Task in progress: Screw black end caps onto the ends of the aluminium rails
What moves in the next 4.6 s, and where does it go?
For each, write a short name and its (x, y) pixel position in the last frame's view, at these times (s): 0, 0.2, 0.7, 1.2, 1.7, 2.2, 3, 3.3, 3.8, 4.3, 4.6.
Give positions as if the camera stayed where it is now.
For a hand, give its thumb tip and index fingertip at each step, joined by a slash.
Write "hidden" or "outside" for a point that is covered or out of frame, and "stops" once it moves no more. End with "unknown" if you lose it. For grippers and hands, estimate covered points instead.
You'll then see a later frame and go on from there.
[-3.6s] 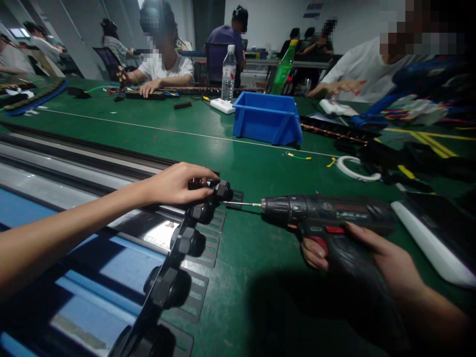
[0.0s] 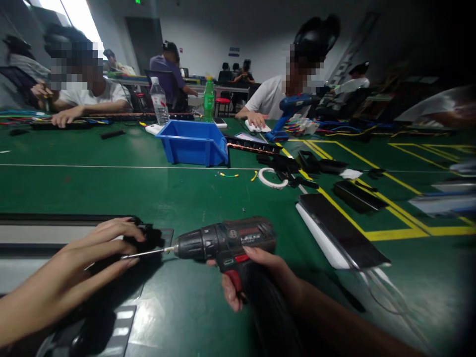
black and red cordless drill: (239, 260) (244, 258) (240, 254) (243, 247) (240, 256) (242, 257) (238, 261) (236, 258) (227, 260) stops
left hand: (131, 266)/(145, 257) (130, 263)/(142, 261) (123, 261)/(139, 253) (124, 258)/(133, 256) (126, 269)/(124, 275) (119, 248)/(132, 223) (108, 258)/(134, 229) stops
right hand: (247, 244)/(215, 269) (244, 242)/(215, 263) (244, 237)/(216, 256) (248, 241)/(223, 258) (249, 246)/(221, 265) (244, 241)/(216, 257) (235, 248)/(212, 259) (234, 248)/(211, 259) (226, 249)/(209, 268) (217, 267)/(216, 292) (216, 263)/(219, 297)

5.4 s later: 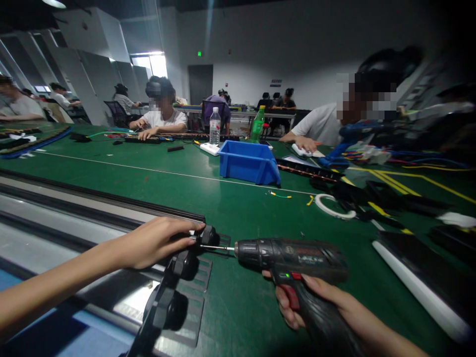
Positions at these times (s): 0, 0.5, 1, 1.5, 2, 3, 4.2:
black and red cordless drill: (300, 278) (300, 278) (300, 277) (300, 277) (319, 281) (309, 262) (308, 252)
left hand: (194, 243)/(209, 228) (193, 242)/(206, 226) (193, 242)/(207, 226) (193, 243)/(208, 226) (192, 241)/(203, 221) (176, 228)/(163, 240) (180, 223)/(164, 236)
right hand: (301, 273)/(273, 274) (298, 282)/(272, 276) (296, 279)/(271, 275) (297, 280)/(276, 280) (315, 284)/(283, 272) (296, 255)/(307, 254) (201, 255)/(198, 222)

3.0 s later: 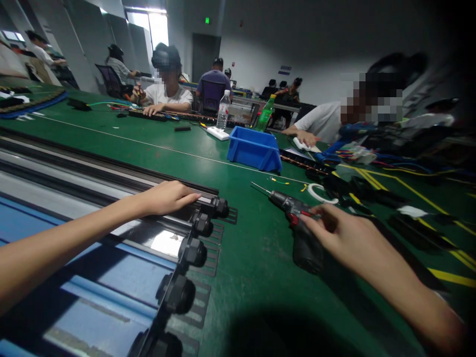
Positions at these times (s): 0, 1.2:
right hand: (295, 221)/(302, 222) (217, 221)/(215, 195)

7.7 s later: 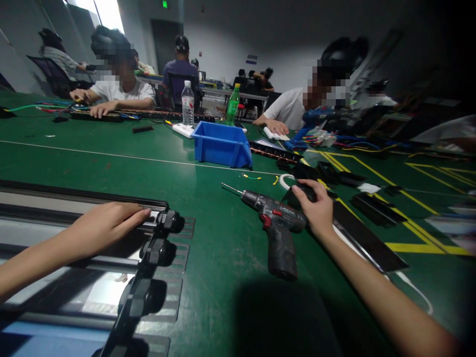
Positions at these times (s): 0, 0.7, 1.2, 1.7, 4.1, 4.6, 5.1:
black plastic end cap: (306, 191) (303, 194) (315, 189) (319, 222) (319, 248) stops
right hand: (296, 189)/(299, 183) (289, 192)/(294, 186) (301, 187)/(315, 173) (317, 227)/(305, 212) (104, 350)/(30, 292) (210, 197)/(198, 173) (205, 208)/(194, 179)

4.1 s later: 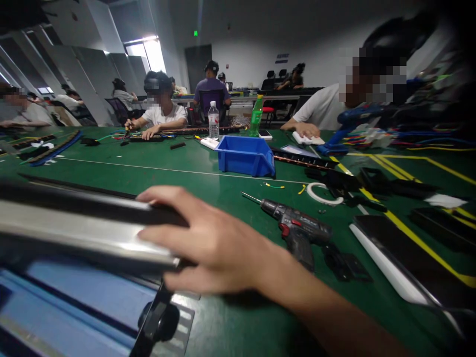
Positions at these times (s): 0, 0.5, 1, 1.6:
long aluminium rail with black edges: (82, 228) (156, 183) (153, 188) (144, 189)
right hand: (164, 271)/(138, 241) (228, 204)/(219, 183) (225, 213)/(217, 188) (214, 210)/(222, 213)

